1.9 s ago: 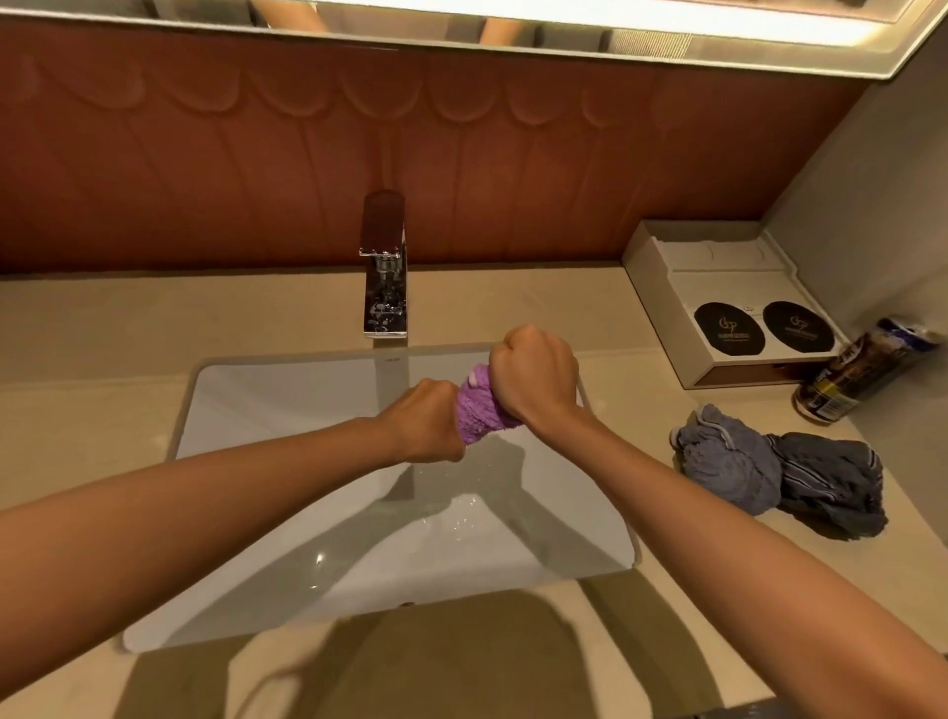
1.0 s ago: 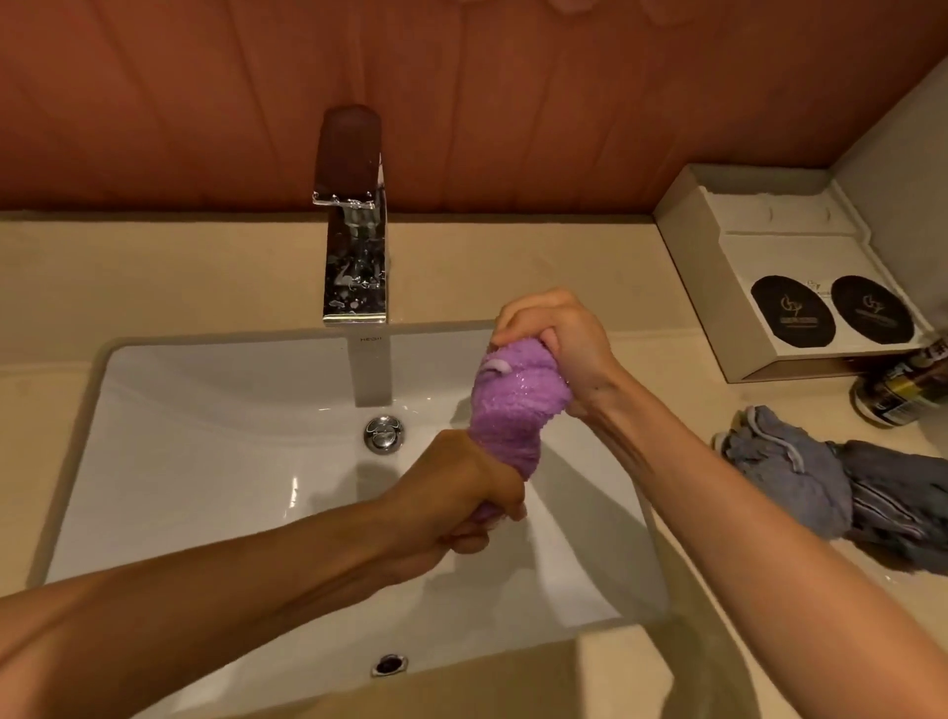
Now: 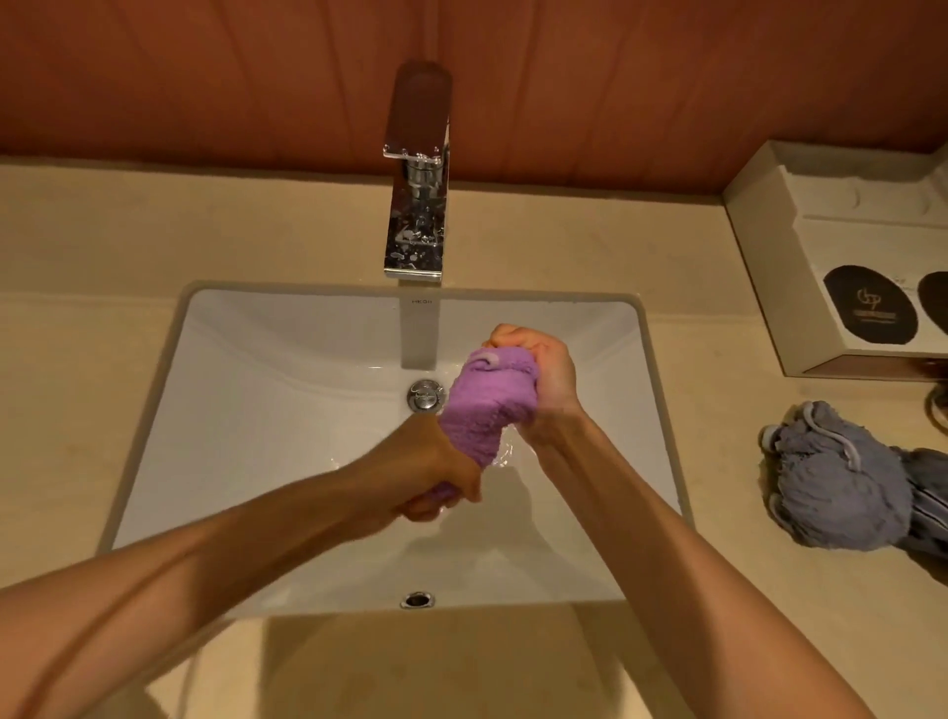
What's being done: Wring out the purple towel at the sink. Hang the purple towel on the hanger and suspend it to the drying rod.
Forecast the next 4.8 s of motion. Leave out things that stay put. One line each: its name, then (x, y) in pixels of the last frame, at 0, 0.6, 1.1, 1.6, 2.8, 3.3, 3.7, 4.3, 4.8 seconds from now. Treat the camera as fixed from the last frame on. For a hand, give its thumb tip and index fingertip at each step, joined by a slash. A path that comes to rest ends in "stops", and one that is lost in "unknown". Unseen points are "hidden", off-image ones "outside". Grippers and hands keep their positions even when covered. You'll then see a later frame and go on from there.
purple towel: (481, 406) (311, 413) hidden hidden hidden hidden hidden hidden hidden
left hand: (475, 504)/(455, 482) (288, 466)/(265, 403) unknown
right hand: (488, 344)/(508, 353) (330, 354)/(322, 366) unknown

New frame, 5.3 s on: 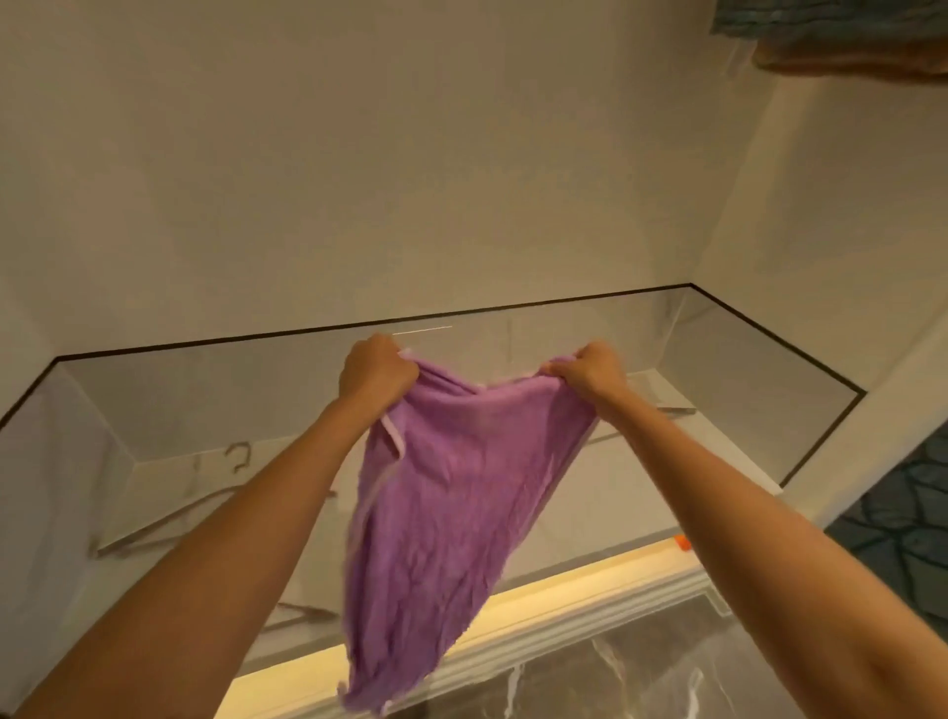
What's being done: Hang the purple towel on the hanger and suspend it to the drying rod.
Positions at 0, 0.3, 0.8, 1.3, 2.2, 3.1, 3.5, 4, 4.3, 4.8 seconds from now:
purple towel: (452, 489) (592, 393) (607, 408) (615, 408) (623, 416) (601, 429) (600, 410) (630, 349) (677, 359) (771, 317)
white hanger: (664, 411) (664, 411) (664, 411) (664, 411) (605, 413) (619, 335) (648, 292) (700, 206) (722, 190) (756, 179)
left hand: (402, 363)/(404, 374) (539, 344)/(545, 338) (607, 358)/(600, 348) (618, 379)/(609, 376) (632, 435)/(627, 423) (601, 356)/(596, 357) (608, 377)/(570, 338) (627, 206)/(611, 230) (707, 253)/(711, 266) (756, 245)/(775, 245)
right hand: (538, 364)/(557, 384) (639, 322)/(637, 328) (628, 314)/(620, 335) (646, 390)/(642, 386) (647, 408)/(650, 408) (640, 351)/(655, 357) (656, 319)/(672, 335) (697, 241)/(720, 258) (709, 224)/(732, 240) (732, 220)/(749, 223)

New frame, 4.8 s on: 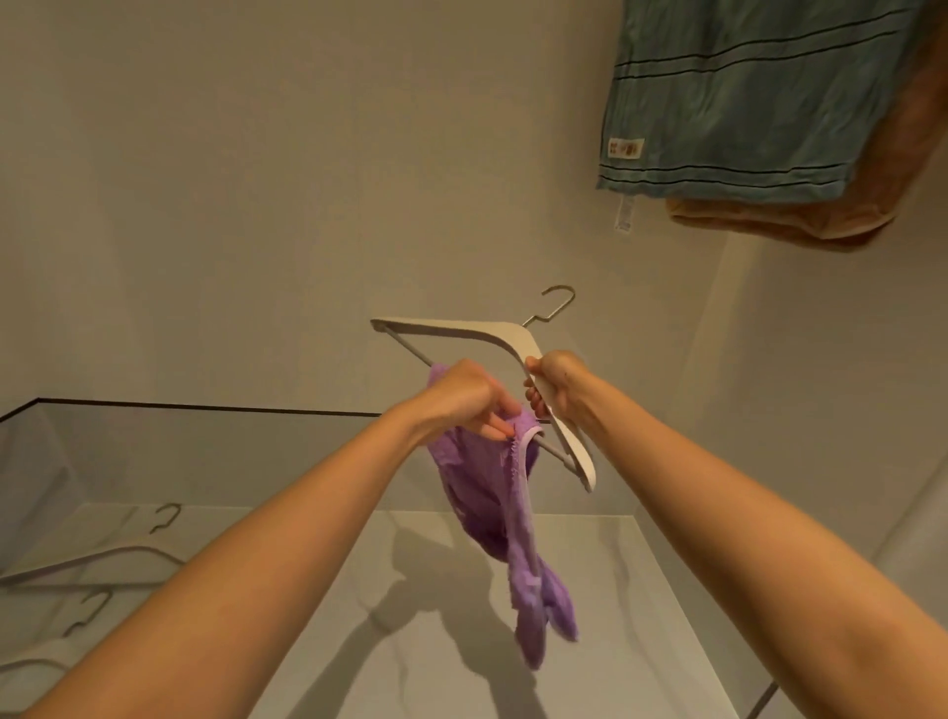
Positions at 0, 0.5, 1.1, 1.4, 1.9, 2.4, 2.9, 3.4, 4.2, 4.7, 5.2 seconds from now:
purple towel: (501, 497) (486, 481) (466, 454) (463, 494) (462, 494) (476, 537) (472, 544) (462, 504) (488, 493) (499, 428) (527, 443)
white hanger: (507, 336) (530, 306) (498, 298) (486, 314) (492, 324) (492, 345) (477, 344) (475, 330) (479, 308) (581, 220) (637, 227)
left hand: (496, 407)/(519, 412) (439, 406)/(425, 421) (418, 335)/(427, 338) (383, 353)/(389, 343) (329, 354)/(319, 355) (335, 391)/(308, 358) (432, 374)/(422, 361) (422, 355)/(412, 346) (417, 345)/(385, 294) (407, 419)/(409, 394) (403, 388)/(402, 398)
right hand: (529, 374)/(529, 381) (564, 344)/(562, 363) (548, 341)/(549, 365) (539, 357)/(541, 381) (552, 373)/(552, 395) (554, 386)/(558, 407) (603, 387)/(624, 383) (584, 407)/(586, 411) (532, 353)/(556, 360) (610, 293)/(625, 323) (666, 295)/(676, 325)

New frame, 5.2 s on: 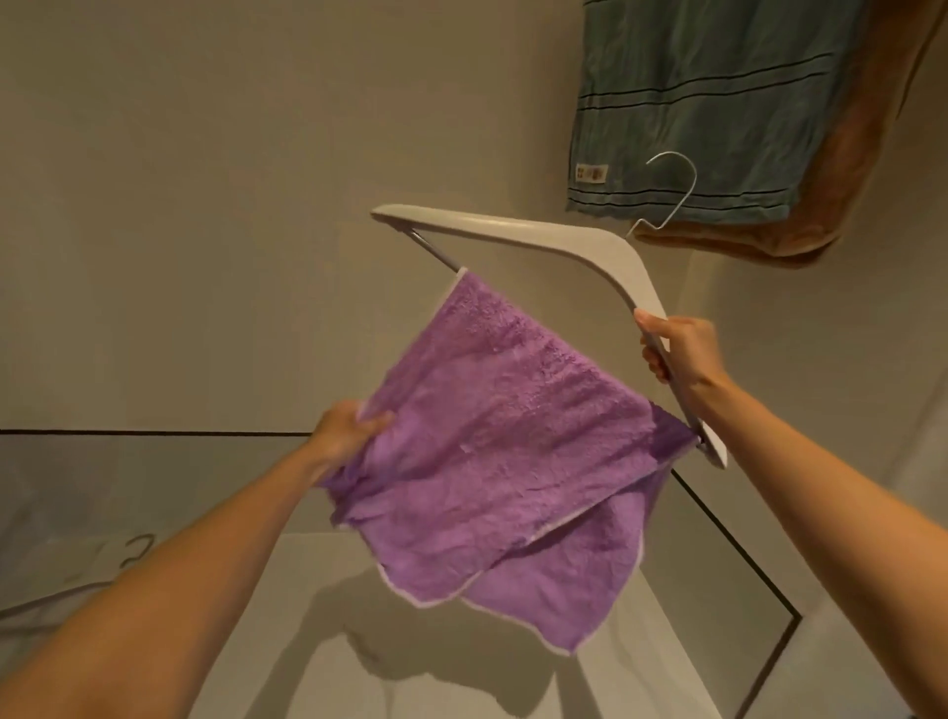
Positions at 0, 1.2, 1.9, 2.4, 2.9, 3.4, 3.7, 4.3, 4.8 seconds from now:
purple towel: (507, 460) (535, 456) (582, 473) (577, 450) (609, 451) (584, 433) (554, 362) (529, 162) (564, 71)
white hanger: (601, 251) (576, 245) (611, 214) (646, 225) (628, 216) (621, 197) (592, 110) outside outside
left hand: (383, 410)/(383, 420) (416, 404)/(425, 424) (463, 467)/(483, 459) (434, 382)/(431, 401) (478, 330)/(471, 335) (452, 293)/(438, 292) (444, 230)/(406, 213) (464, 82)/(443, 48) outside
right hand: (632, 314)/(642, 342) (623, 303)/(636, 327) (658, 271)/(676, 297) (684, 277)/(703, 302) (669, 267)/(682, 295) (655, 238)/(673, 265) (623, 153)/(645, 181) outside outside

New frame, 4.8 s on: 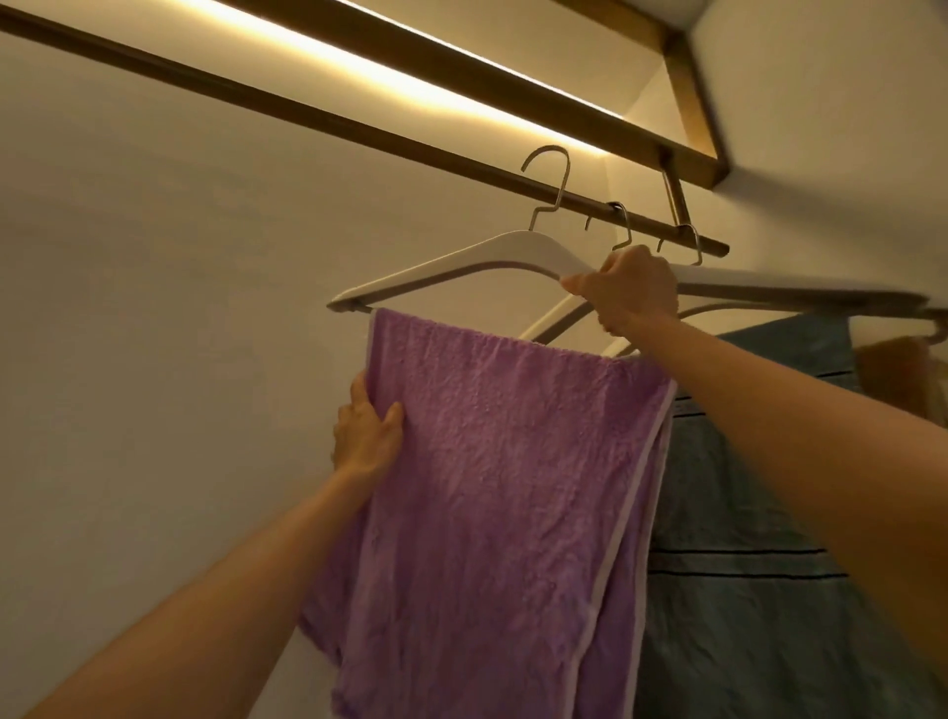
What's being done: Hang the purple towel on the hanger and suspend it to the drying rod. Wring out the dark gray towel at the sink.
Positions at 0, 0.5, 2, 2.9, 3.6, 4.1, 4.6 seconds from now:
purple towel: (489, 511) (498, 507) (555, 541) (650, 590) hidden hidden hidden
left hand: (395, 401)/(362, 368) (398, 407)/(380, 380) (363, 652)/(375, 651) outside unknown
right hand: (563, 267)/(590, 285) (543, 261)/(575, 279) (762, 660)/outside outside unknown

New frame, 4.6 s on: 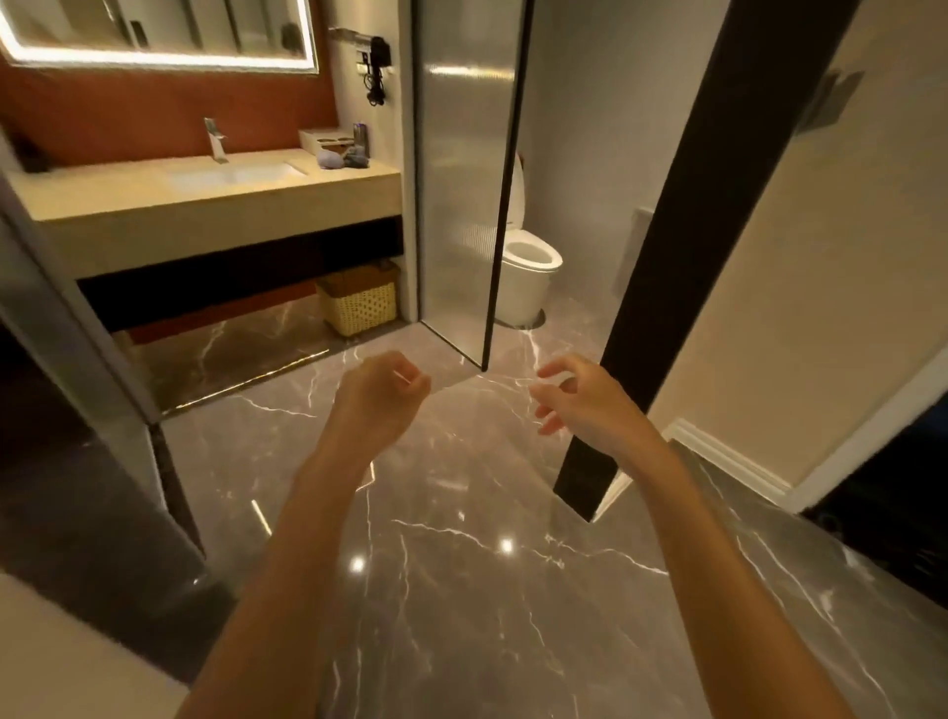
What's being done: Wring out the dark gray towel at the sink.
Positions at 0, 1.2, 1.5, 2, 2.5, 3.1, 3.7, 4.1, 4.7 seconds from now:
dark gray striped towel: (355, 157) (355, 157) (355, 157) (355, 157) (338, 168) (324, 133) (233, 128) (205, 126) (214, 131)
left hand: (425, 368)/(423, 375) (342, 141)/(342, 141) (316, 135)/(316, 136) (290, 138)/(290, 138) (311, 149)/(312, 152) (307, 132)/(306, 132) (217, 106)/(223, 110) (186, 93)/(187, 94) (195, 105)/(196, 109)
right hand: (523, 379)/(527, 371) (374, 139)/(373, 140) (346, 138)/(344, 140) (321, 140)/(325, 144) (333, 161)/(339, 156) (324, 121)/(325, 118) (241, 124)/(236, 121) (215, 132)/(212, 132) (217, 123)/(217, 119)

